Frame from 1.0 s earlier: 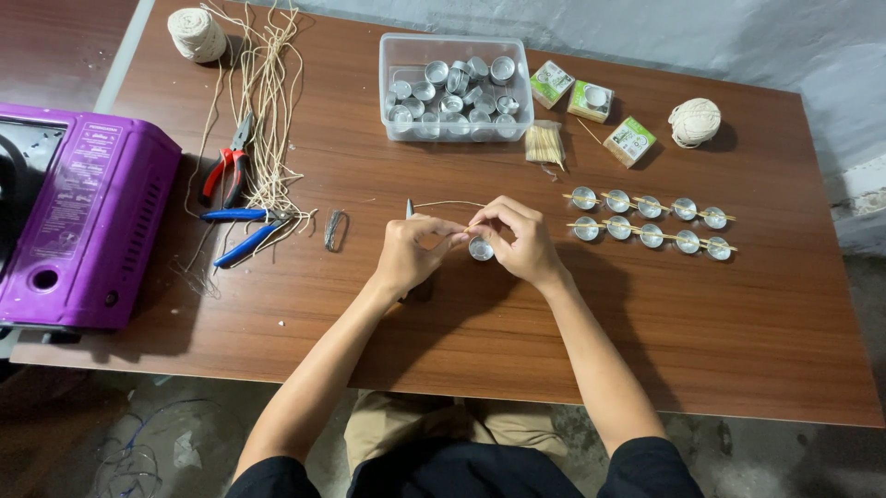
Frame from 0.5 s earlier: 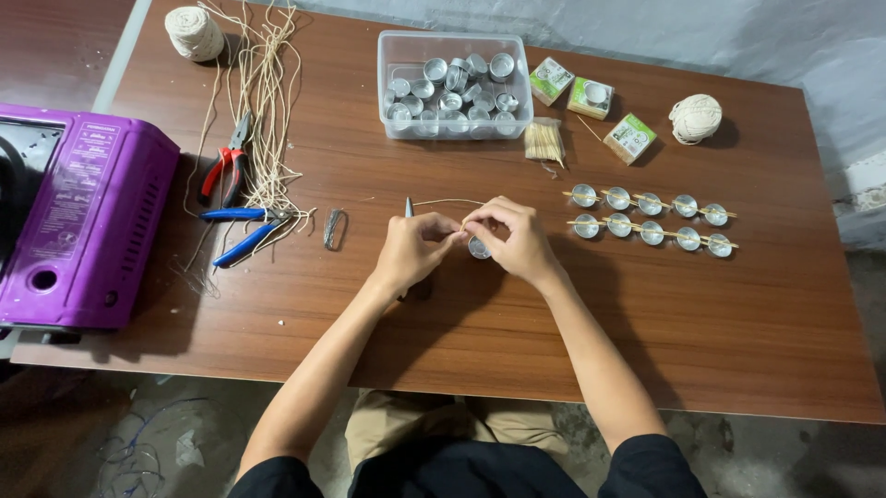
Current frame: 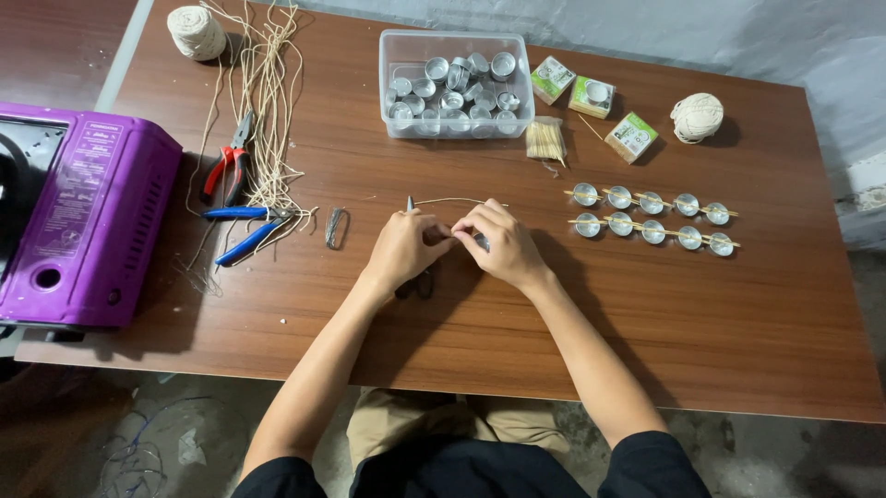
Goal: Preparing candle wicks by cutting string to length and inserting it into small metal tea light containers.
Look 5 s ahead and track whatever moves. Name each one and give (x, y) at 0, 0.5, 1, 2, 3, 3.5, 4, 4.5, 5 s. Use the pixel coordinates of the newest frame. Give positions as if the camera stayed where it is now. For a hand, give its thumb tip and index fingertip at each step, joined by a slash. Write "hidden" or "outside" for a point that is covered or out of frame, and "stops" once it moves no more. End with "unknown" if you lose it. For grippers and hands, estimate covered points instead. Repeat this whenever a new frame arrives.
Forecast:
toothpick with short wick string: (453, 234) (453, 231) (459, 217) (469, 244) (472, 236) (462, 242) (472, 236) (466, 252) (460, 244)
left hand: (450, 242)/(449, 237) (459, 241)/(456, 227) (462, 220)/(455, 207) (471, 251)/(472, 247) (466, 238)/(468, 240) (459, 246)/(461, 245) (464, 237)/(465, 237) (462, 259)/(461, 253) (459, 242)/(458, 245)
right hand: (455, 233)/(459, 232) (456, 230)/(460, 231) (462, 218)/(459, 217) (472, 238)/(482, 237) (481, 238)/(482, 240) (462, 239)/(478, 240) (478, 239)/(481, 241) (464, 250)/(480, 247) (471, 247)/(478, 249)

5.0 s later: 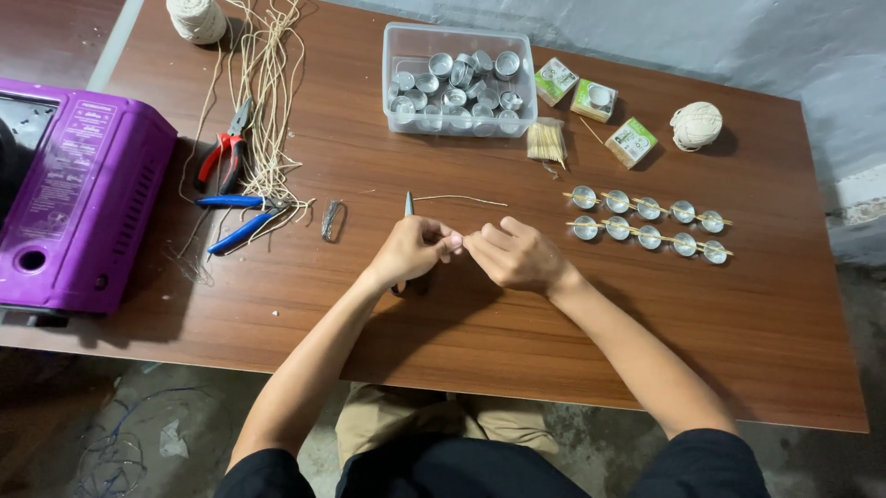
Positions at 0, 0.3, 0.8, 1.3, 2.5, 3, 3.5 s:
toothpick with short wick string: (461, 242) (467, 248) (474, 246) (479, 234) stops
left hand: (459, 240)/(458, 243) (468, 245)/(470, 252) (478, 252)/(479, 252) (470, 242)/(465, 236) (469, 241)/(469, 234) (466, 242)/(466, 239) (470, 245)/(466, 241)
right hand: (473, 245)/(479, 247) (484, 244)/(482, 248) (487, 251)/(477, 248) (485, 232)/(488, 230) (488, 237)/(489, 232) stops

